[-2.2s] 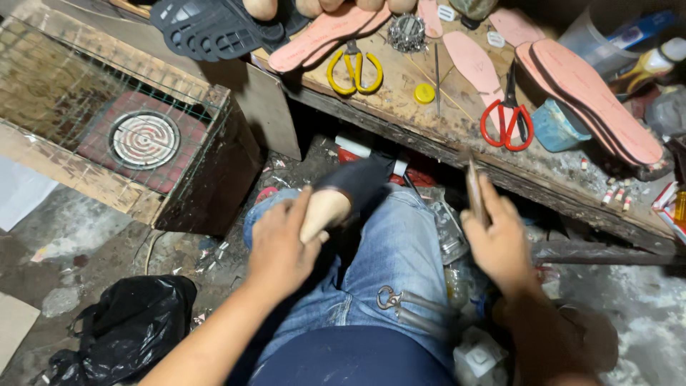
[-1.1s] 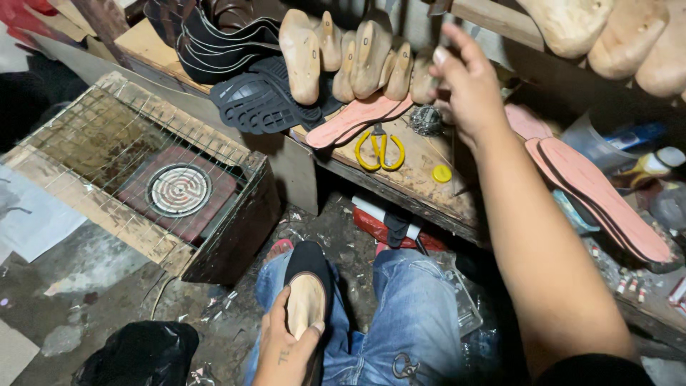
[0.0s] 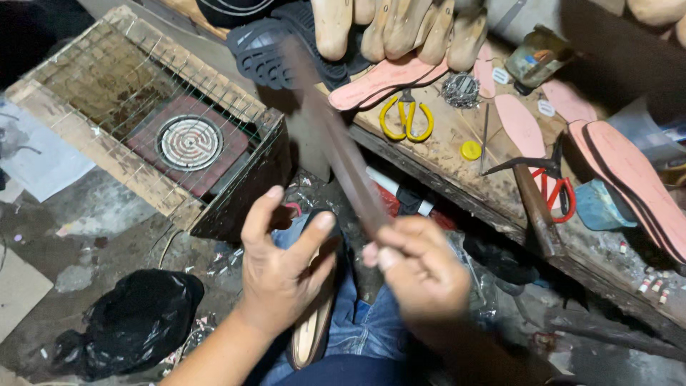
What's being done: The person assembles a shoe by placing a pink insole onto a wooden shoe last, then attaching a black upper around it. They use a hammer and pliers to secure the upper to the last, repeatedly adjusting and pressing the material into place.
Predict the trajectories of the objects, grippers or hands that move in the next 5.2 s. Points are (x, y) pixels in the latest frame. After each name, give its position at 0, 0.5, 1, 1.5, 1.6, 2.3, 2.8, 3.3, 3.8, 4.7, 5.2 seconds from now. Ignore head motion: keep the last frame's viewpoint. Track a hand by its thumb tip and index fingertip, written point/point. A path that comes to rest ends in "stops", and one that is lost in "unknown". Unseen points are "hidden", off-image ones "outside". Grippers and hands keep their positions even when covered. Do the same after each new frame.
black shoe on a wooden last: (315, 311) (315, 311) (302, 285) (310, 275) (310, 275) (301, 285) (313, 286) (356, 260) (339, 258) (344, 253) (343, 255)
black leather strap with brown edges: (338, 145) (295, 230) (305, 266) (306, 279) (306, 279) (309, 298) (317, 299) hidden hidden hidden hidden
left hand: (327, 250)/(320, 224) (276, 215)/(295, 213) (284, 270)/(294, 280) (272, 272)/(291, 276) (271, 273)/(290, 277) (279, 286)/(313, 281) (275, 289)/(320, 264) (349, 281)/(346, 204) (349, 277)/(338, 202) (350, 271)/(348, 226) (348, 274)/(343, 235)
right hand: (387, 257)/(383, 237) (357, 263)/(351, 269) (335, 287)/(333, 300) (350, 288)/(339, 295) (351, 289)/(341, 296) (337, 299)/(326, 291) (353, 296)/(342, 267) (365, 295)/(351, 286) (360, 226)/(355, 218) (366, 232)/(361, 224) (372, 240)/(357, 232)

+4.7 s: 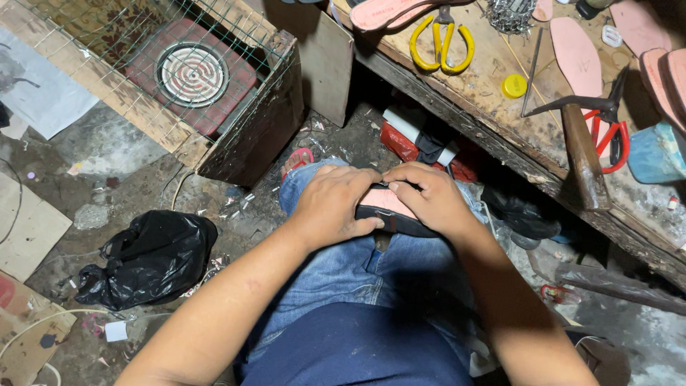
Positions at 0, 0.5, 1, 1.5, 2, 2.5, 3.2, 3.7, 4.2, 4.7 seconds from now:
black shoe on a wooden last: (382, 208) (381, 211) (386, 214) (380, 213) (383, 214) (383, 216) (396, 211) (394, 204) (388, 205) (383, 207)
wooden-handled hammer: (582, 151) (582, 151) (582, 151) (582, 151) (582, 151) (582, 151) (578, 134) (459, 213) (427, 229) (463, 234)
left hand: (377, 227)/(377, 180) (375, 229)/(371, 189) (376, 238)/(380, 211) (366, 227)/(362, 221) (365, 227)/(361, 221) (362, 225)/(366, 199) (361, 215)/(367, 195) (363, 204)/(366, 188) (368, 231)/(364, 179) (369, 232)/(362, 185)
right hand: (394, 187)/(388, 179) (400, 196)/(385, 187) (398, 210)/(385, 206) (396, 206)/(379, 200) (386, 226)/(382, 201) (377, 228)/(380, 209) (567, 160)/(602, 135) (459, 240)/(474, 202) (432, 264)/(444, 224) (431, 253)/(436, 229)

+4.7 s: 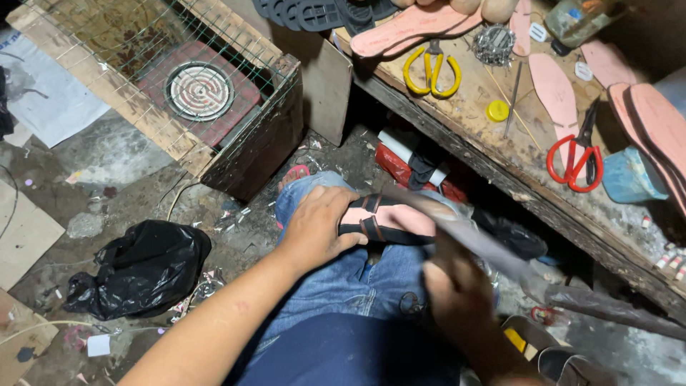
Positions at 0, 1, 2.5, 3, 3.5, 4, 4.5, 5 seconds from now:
black shoe on a wooden last: (377, 219) (390, 215) (359, 192) (352, 212) (351, 231) (315, 201) (312, 213) (307, 200)
wooden-handled hammer: (450, 241) (485, 201) (569, 166) stops
black leather strap with brown edges: (371, 220) (379, 216) hidden hidden hidden hidden hidden (335, 210)
grey-handled pincers: (416, 307) (416, 307) (395, 277) (375, 278) (378, 297) (425, 251) (471, 111) (474, 123)
left hand: (364, 242)/(358, 197) (371, 243)/(372, 186) (362, 221)/(360, 168) (350, 239)/(356, 193) (346, 262)/(362, 217) (319, 223)/(317, 173) (320, 226)/(322, 194) (240, 158)/(256, 130)
right hand: (423, 264)/(428, 240) (477, 234)/(501, 202) (399, 306)/(378, 265) (374, 272)/(344, 273) (368, 287)/(359, 308) (414, 229)/(411, 248) (456, 123)/(491, 97) (417, 188)/(407, 176)

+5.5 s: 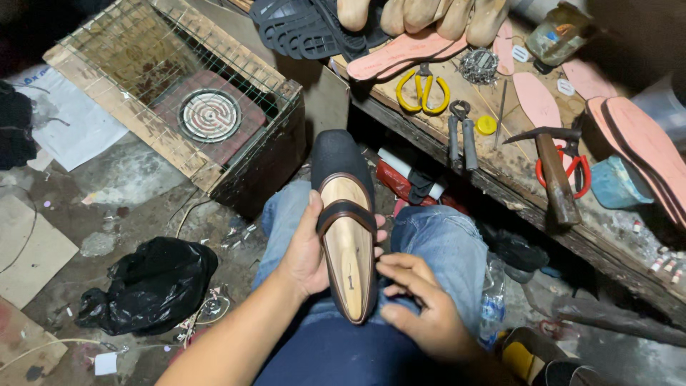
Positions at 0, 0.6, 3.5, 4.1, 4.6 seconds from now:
black shoe on a wooden last: (345, 223) (370, 241) hidden hidden hidden
black leather strap with brown edges: (346, 211) (372, 244) hidden hidden hidden
bare wooden shoe last: hidden hidden outside outside (425, 217)
left hand: (306, 192)/(370, 203) (363, 248)/(382, 229) (319, 207)/(323, 201) (327, 206)/(332, 200) (416, 264)/(418, 214)
right hand: (385, 313)/(379, 270) (395, 273)/(403, 253) outside outside (426, 258)/(421, 237)

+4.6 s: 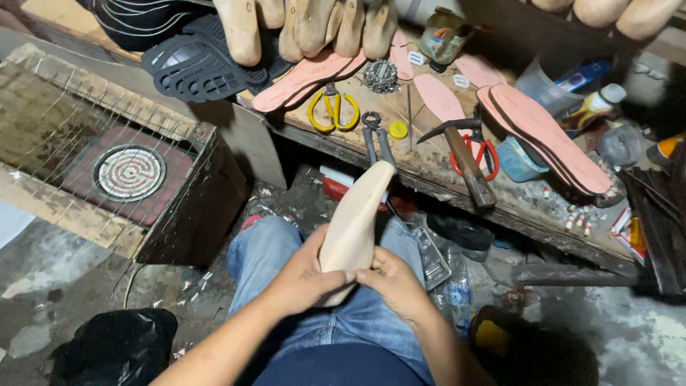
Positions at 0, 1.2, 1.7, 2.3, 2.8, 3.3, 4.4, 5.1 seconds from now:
bare wooden shoe last: (354, 231) (331, 252) (328, 250) (328, 251) (386, 216) outside hidden (684, 48)
bare wooden shoe last: (646, 17) (646, 17) (646, 17) (646, 17) (646, 17) (646, 17) (659, 1) (503, 154)
left hand: (349, 281)/(344, 230) (299, 270)/(310, 232) (303, 276)/(309, 227) (302, 280)/(300, 232) (334, 277)/(334, 238) (268, 246)/(270, 235) (282, 241)/(285, 231) (346, 268)/(346, 244)
right hand: (366, 269)/(359, 249) outside/(459, 359) (375, 265)/(386, 227) (380, 263)/(395, 243) (438, 279)/(427, 236) outside (607, 50)/outside (569, 248)/(580, 207)

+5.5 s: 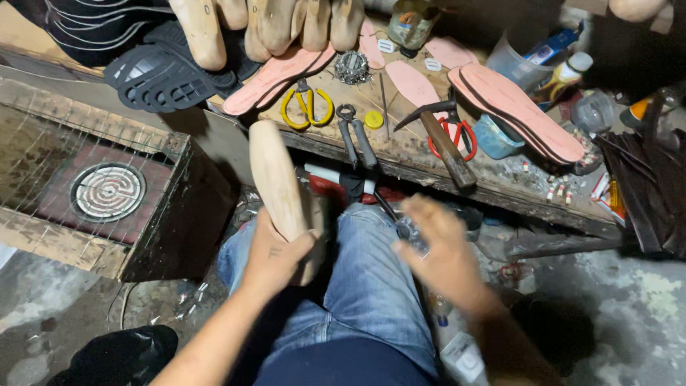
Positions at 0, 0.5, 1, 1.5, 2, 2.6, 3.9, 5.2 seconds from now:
bare wooden shoe last: (283, 198) (315, 262) (314, 258) (301, 251) (278, 258) (274, 261) (278, 244) (292, 240)
pink insole: (522, 110) (516, 104) (473, 107) (362, 271) (309, 244) (307, 245) (282, 266) (296, 260)
left hand: (315, 238)/(303, 205) (294, 288)/(298, 243) (290, 288)/(293, 239) (278, 275)/(267, 234) (276, 276)/(269, 231) (275, 279)/(264, 231) (228, 293)/(233, 265) (238, 280)/(242, 257)
right hand: (408, 243)/(418, 208) (536, 148)/(572, 129) (530, 154)/(544, 131) (348, 273)/(363, 227) (305, 275)/(285, 231) (301, 277)/(280, 234) (344, 251)/(347, 234) (364, 241)/(361, 224)

